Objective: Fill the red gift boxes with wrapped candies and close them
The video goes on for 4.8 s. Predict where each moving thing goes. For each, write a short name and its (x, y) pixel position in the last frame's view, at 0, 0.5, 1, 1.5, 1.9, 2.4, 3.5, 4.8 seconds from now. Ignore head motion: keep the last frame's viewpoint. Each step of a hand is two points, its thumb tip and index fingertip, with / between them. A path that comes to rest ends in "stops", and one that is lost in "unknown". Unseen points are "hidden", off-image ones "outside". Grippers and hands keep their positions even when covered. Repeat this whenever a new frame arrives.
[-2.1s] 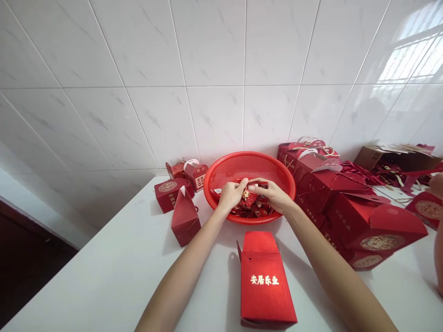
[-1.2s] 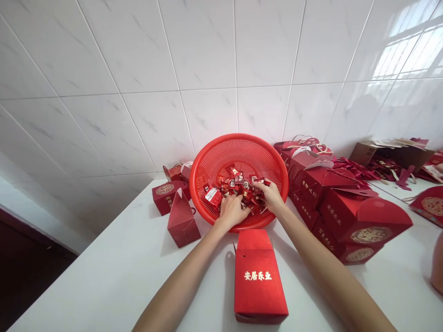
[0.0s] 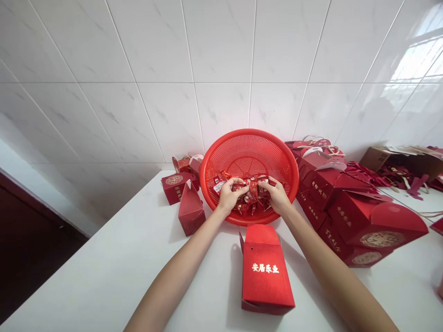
red gift box with gold lettering: (266, 270) (266, 270) (266, 270) (266, 270) (266, 270) (266, 270) (266, 270) (272, 241)
handful of dark red wrapped candies: (264, 183) (261, 183) (268, 184) (269, 183) (269, 182) (266, 183) (269, 178) (279, 199)
left hand: (249, 187)/(242, 183) (247, 185)/(241, 182) (246, 189)/(248, 189) (245, 204)/(251, 195) (240, 204)/(248, 197) (244, 191)/(244, 184) (240, 178)/(238, 173) (254, 240)/(254, 254)

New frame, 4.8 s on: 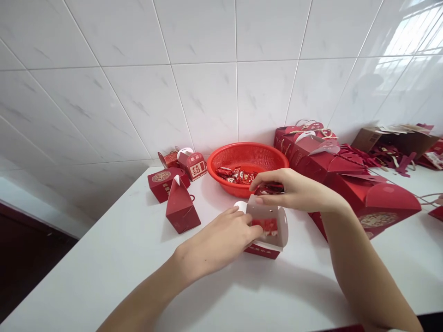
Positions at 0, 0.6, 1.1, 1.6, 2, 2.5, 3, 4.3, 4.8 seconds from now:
red gift box with gold lettering: (266, 232) (264, 234) (260, 233) (256, 237) (253, 241) (259, 239) (264, 243) (395, 144) hidden
handful of dark red wrapped candies: (270, 190) (263, 234) (263, 234) hidden hidden hidden hidden hidden hidden
left hand: (247, 234)/(247, 249) (249, 248)/(244, 253) (254, 219)/(259, 198) (243, 252)/(258, 231) (253, 231)/(257, 217) (259, 230)/(261, 219) (258, 255)/(265, 216) (279, 259)/(283, 259) (277, 257)/(284, 258)
right hand: (257, 199)/(251, 197) (256, 212)/(249, 204) (285, 239)/(265, 208) (270, 222)/(265, 207) (274, 237)/(263, 224) (267, 221)/(264, 222) (258, 240)/(263, 228) (368, 135)/(377, 121) (339, 175)/(335, 172)

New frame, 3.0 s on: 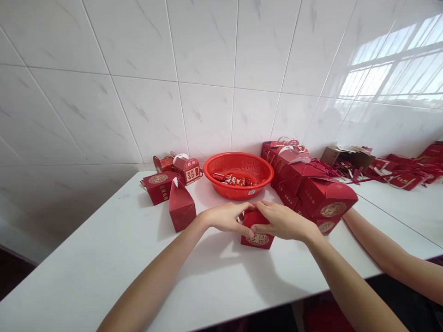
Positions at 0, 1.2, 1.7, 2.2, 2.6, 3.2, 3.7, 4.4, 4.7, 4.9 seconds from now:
red gift box with gold lettering: (258, 229) (343, 157) hidden hidden hidden hidden hidden hidden hidden hidden
red gift box with couple illustration: (181, 207) (181, 207) (181, 207) (181, 207) (181, 207) (186, 214) (236, 208) (238, 220) stops
left hand: (254, 238)/(257, 211) (268, 247)/(272, 248) (267, 246)/(272, 247) (265, 242)/(271, 243) (198, 163)/(201, 164) (190, 181)/(189, 186) (241, 182)/(239, 183) (238, 191)/(240, 185) (238, 192)/(241, 183) (239, 191)/(237, 187)
right hand: (253, 227)/(256, 220) (327, 151)/(332, 141) (311, 179)/(308, 177) (315, 135)/(316, 136) (265, 158)/(260, 153) (234, 217)/(233, 217) (243, 216)/(238, 205) (265, 202)/(254, 198) (265, 197)/(256, 197) (263, 195)/(257, 197)

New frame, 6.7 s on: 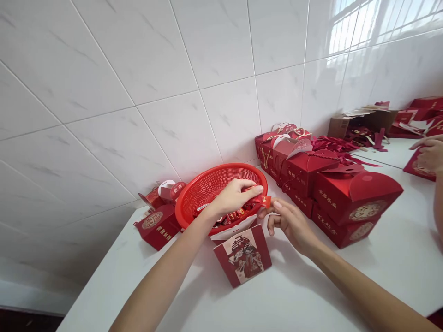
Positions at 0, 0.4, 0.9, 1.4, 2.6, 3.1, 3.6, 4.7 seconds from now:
handful of red and gold wrapped candies: (262, 201) (272, 214) (272, 215) (277, 211) (278, 207) (275, 211) (276, 212) (271, 225)
left hand: (266, 186)/(256, 199) (282, 194)/(276, 203) (219, 227)/(223, 215) (235, 199)/(220, 203) (209, 197)/(211, 195) (207, 200)/(212, 188) (203, 220)/(207, 210) (229, 222)/(233, 227)
right hand: (271, 203)/(264, 211) (267, 205)/(265, 210) (268, 211)/(264, 206) (273, 204)/(270, 204) (279, 199)/(273, 199) (276, 203)/(272, 201) (275, 204)/(270, 202) (267, 221)/(263, 210)

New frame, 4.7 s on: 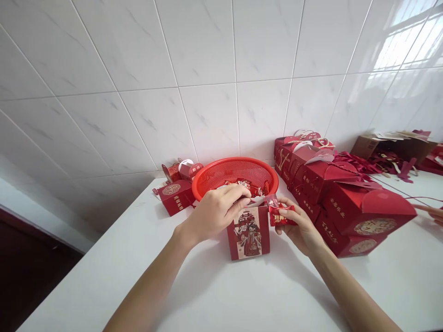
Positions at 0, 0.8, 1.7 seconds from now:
handful of red and gold wrapped candies: (280, 214) (273, 194) hidden
left hand: (248, 199)/(250, 205) (244, 218)/(251, 204) (242, 224)/(247, 203)
right hand: (278, 209)/(275, 201) (269, 193)/(269, 183) (237, 191)/(231, 197)

